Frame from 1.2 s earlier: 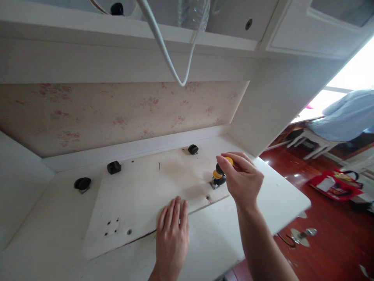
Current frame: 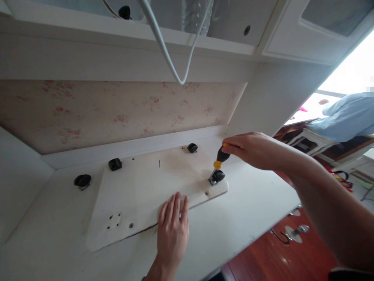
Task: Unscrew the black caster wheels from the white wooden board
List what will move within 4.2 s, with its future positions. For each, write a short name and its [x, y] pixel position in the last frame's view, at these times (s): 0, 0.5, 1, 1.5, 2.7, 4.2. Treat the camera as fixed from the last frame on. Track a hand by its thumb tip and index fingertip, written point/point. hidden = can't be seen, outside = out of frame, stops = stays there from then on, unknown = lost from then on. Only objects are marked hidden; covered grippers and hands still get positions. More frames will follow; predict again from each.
right hand: [224, 146]/[228, 154] [211, 150]/[225, 153] [219, 156]/[223, 156] [224, 153]/[218, 156] [221, 157]/[217, 163] [213, 154]/[212, 151]

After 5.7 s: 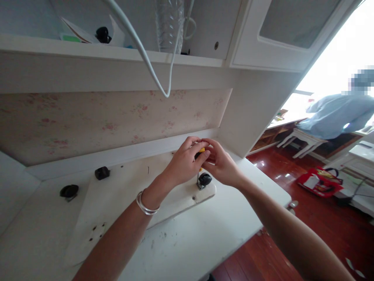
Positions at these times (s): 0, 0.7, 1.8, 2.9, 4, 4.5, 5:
yellow and black screwdriver: [200, 158] [201, 160] [206, 160] [206, 156] [181, 238] [176, 242] [172, 245]
small dark screw: hidden hidden hidden hidden [122, 213] [129, 216] hidden
left hand: [208, 153]/[210, 145] [205, 157]/[214, 143] [213, 157]/[218, 145] [208, 158]/[205, 144] [128, 219]/[137, 221] [126, 216]/[134, 220] [97, 233]/[107, 230]
right hand: [201, 163]/[201, 142] [205, 163]/[206, 144] [206, 165]/[208, 144] [203, 165]/[208, 143] [187, 249]/[197, 246] unknown

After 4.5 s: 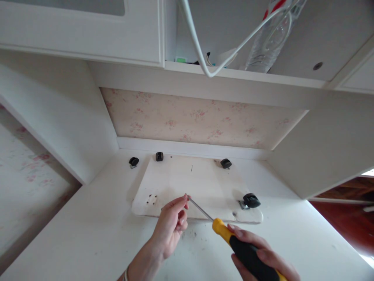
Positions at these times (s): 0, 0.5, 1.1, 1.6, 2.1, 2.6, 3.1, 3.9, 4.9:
yellow and black screwdriver: [240, 239] [234, 240] [269, 240] [316, 234] [321, 226] [301, 209] [305, 196] [295, 184] [287, 183]
white wooden board: [193, 187] [193, 187] [193, 187] [193, 187] [193, 187] [193, 187] [193, 187] [183, 187] [184, 188]
left hand: [188, 196]/[189, 203] [165, 198]/[167, 200] unknown

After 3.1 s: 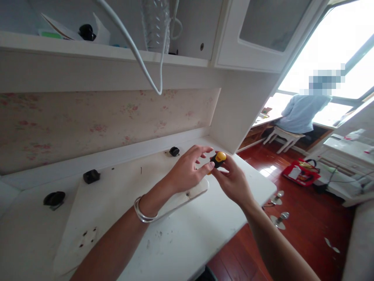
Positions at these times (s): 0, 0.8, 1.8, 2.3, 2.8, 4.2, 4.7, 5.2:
yellow and black screwdriver: [216, 161] [211, 154] [207, 155] [210, 159] [212, 157] [209, 162] [207, 159] [214, 157]
left hand: [212, 163]/[214, 151] [216, 158]/[219, 149] [215, 158]/[215, 146] [213, 162]/[222, 151] [213, 161]/[226, 150] [218, 164]/[222, 156] [216, 162]/[218, 153] [217, 160]/[224, 153]
right hand: [211, 166]/[215, 153] [208, 183]/[203, 181] [206, 185]/[201, 183] stops

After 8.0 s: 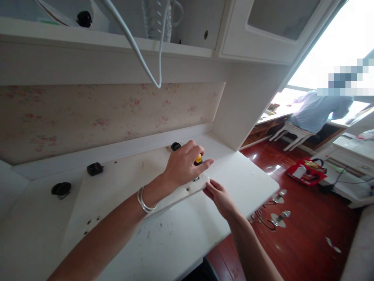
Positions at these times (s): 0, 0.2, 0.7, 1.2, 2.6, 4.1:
yellow and black screwdriver: [198, 160] [199, 162] [187, 165] [166, 182] outside hidden
white wooden board: [136, 193] [136, 193] [136, 194] [136, 195] [87, 226] [36, 244]
left hand: [211, 161]/[201, 157] [205, 166]/[203, 155] [196, 162]/[191, 163] [166, 179]/[162, 180] outside unknown
right hand: [206, 182]/[201, 179] [206, 182]/[201, 180] [206, 182]/[201, 180] [210, 181]/[208, 179] [35, 261]/[37, 262] outside/[19, 260]

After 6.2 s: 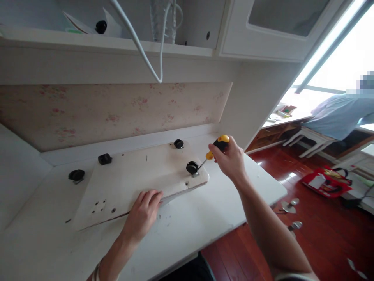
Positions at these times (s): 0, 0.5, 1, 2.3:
yellow and black screwdriver: [214, 151] [210, 151] [210, 151] [209, 144]
right hand: [211, 145]/[219, 147] [207, 148]/[212, 148] [207, 146]/[212, 146] [208, 138]/[211, 138]

